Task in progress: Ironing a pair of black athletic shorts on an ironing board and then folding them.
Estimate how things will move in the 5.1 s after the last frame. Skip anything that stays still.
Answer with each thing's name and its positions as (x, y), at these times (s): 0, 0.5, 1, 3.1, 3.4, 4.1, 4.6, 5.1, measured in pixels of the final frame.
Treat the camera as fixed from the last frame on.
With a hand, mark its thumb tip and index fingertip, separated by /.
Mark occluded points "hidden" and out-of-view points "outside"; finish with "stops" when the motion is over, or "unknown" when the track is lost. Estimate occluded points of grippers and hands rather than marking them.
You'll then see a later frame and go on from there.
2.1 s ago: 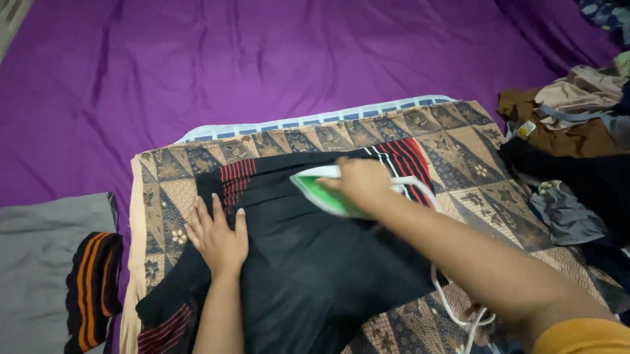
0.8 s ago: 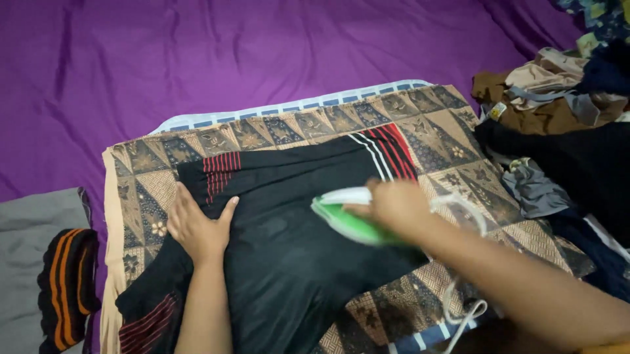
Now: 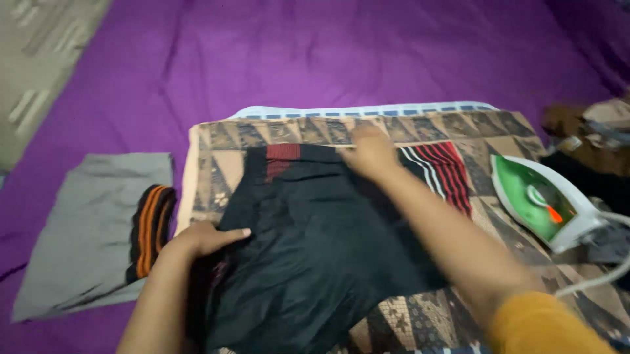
black athletic shorts with red stripes: (320, 241) (324, 247) (383, 252) (300, 143) (338, 90) (370, 245) (367, 243) (369, 240)
left hand: (251, 232)/(219, 237) (259, 204)/(256, 205) (366, 207)/(358, 157) outside outside (220, 261)/(232, 243) (395, 171)/(401, 152) (390, 156)/(386, 143)
right hand: (342, 150)/(351, 138) (276, 175)/(284, 167) (388, 193)/(377, 187) (474, 171)/(467, 168) (549, 85)/(566, 77) (497, 304)/(470, 285) (449, 176)/(446, 166) (422, 160)/(425, 150)

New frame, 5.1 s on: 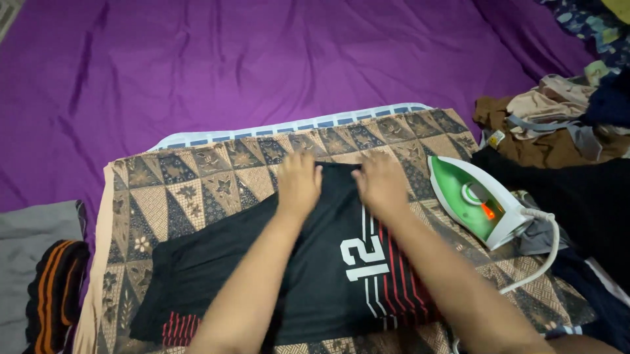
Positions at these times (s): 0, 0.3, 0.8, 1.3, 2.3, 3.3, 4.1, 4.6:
black athletic shorts with red stripes: (310, 265) (294, 264) (287, 276) (251, 297) (257, 274) (286, 279) (302, 266) (296, 269)
green and white iron: (475, 202) (475, 202) (465, 201) (310, 234) (97, 339) (354, 234) (404, 172) (386, 244)
left hand: (322, 173)/(317, 160) (264, 220)/(244, 198) (161, 273)/(143, 286) (138, 314)/(130, 319) outside (197, 262)/(192, 241) (203, 263)/(192, 240) (203, 263)/(193, 241)
right hand: (353, 174)/(356, 163) (335, 212)/(351, 181) (439, 175)/(484, 172) (278, 202)/(317, 202) outside/(96, 317) (321, 217)/(352, 204) (377, 148)/(408, 158) (358, 226)/(384, 223)

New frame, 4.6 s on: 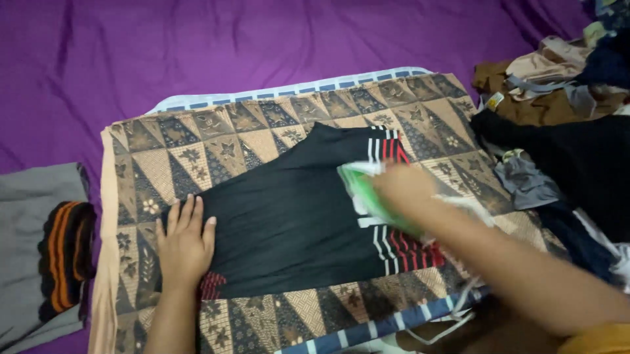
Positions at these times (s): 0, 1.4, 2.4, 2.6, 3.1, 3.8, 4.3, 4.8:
black athletic shorts with red stripes: (305, 221) (316, 218) (301, 227) (310, 233) (302, 237) (298, 234) (297, 234) (384, 224)
green and white iron: (389, 200) (464, 151) (464, 151) (454, 150) (359, 167) (367, 192) (491, 196) (490, 195)
left hand: (213, 221)/(201, 201) (184, 209)/(178, 204) (348, 201)/(324, 172) (280, 195)/(258, 177) (170, 202)/(148, 228) (172, 207)/(154, 218) (183, 231)/(174, 241) (349, 176)/(325, 155)
right hand: (362, 183)/(387, 180) (353, 144)/(356, 121) (353, 178)/(372, 150) (429, 131)/(462, 121) (329, 156)/(363, 147) (340, 188)/(363, 172) (471, 164)/(509, 179) (470, 164)/(507, 184)

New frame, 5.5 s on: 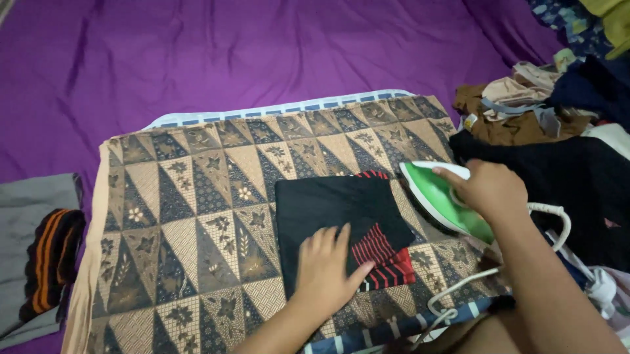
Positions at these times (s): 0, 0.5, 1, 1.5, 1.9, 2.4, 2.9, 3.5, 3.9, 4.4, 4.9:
black athletic shorts with red stripes: (340, 226) (302, 246) (302, 246) (302, 246) (302, 246) (302, 246) (336, 238) (222, 161) (286, 209) (288, 215) (274, 223)
green and white iron: (453, 202) (283, 198) (287, 283) (329, 270) (363, 209) (406, 200) (427, 203) (426, 203) (426, 202) (422, 202) (255, 191)
left hand: (374, 263)/(350, 224) (320, 352)/(310, 286) (171, 266)/(197, 277) (213, 237)/(218, 235) (304, 220)/(295, 204) (307, 224)/(287, 206) (306, 232)/(289, 222) (296, 169)/(292, 117) (351, 221)/(326, 199) (217, 249)/(200, 233) (215, 228)/(207, 226)
right hand: (433, 169)/(469, 190) (252, 183)/(290, 179) (258, 283)/(294, 262) (304, 281)/(323, 252) (341, 197)/(376, 191) (386, 179)/(416, 182) (404, 176)/(436, 182) (406, 174)/(438, 186) (406, 171)/(438, 180) (399, 169)/(434, 183) (243, 178)/(272, 168)

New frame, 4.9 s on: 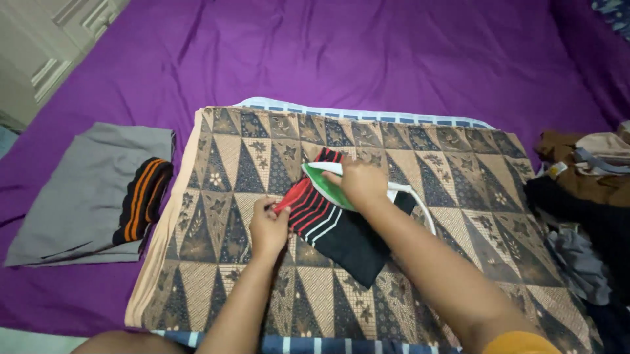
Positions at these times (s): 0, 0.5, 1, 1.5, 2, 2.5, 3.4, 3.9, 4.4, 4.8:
black athletic shorts with red stripes: (343, 221) (334, 224) (337, 210) (337, 210) (337, 210) (337, 210) (345, 222) (300, 156) (331, 224) (361, 220)
green and white iron: (345, 187) (333, 178) (304, 206) (313, 232) (423, 240) (445, 207) (496, 208) stops
left hand: (287, 212)/(278, 208) (274, 212)/(271, 216) (251, 214)/(256, 215) (239, 190)/(240, 189) (317, 209)/(306, 190) (329, 212)/(314, 188) (321, 180)/(323, 188) (335, 149)/(333, 142) (376, 195)/(366, 193) (317, 209)/(305, 191)
right hand: (327, 172)/(353, 170) (316, 160)/(346, 158) (285, 191)/(316, 189) (291, 218)/(321, 212) (408, 240)/(430, 222) (420, 192)/(449, 197) (334, 164)/(339, 174) (379, 183)/(362, 191) (369, 217)/(365, 217) (409, 197)/(424, 182)

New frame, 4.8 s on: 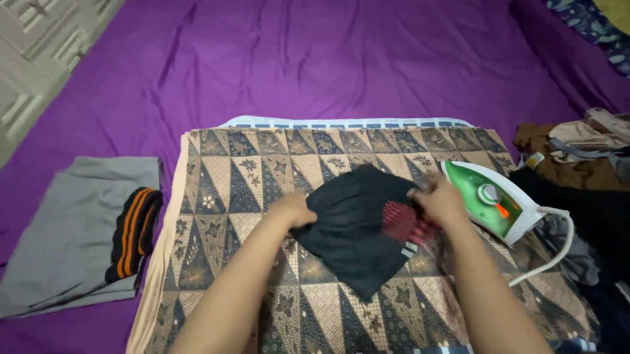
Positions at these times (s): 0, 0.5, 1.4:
black athletic shorts with red stripes: (362, 228) (349, 238) (114, 225)
left hand: (318, 222)/(303, 205) (320, 225)/(323, 227) (7, 246)/(36, 241)
right hand: (406, 201)/(419, 185) (372, 258)/(386, 245) (178, 178)/(175, 184)

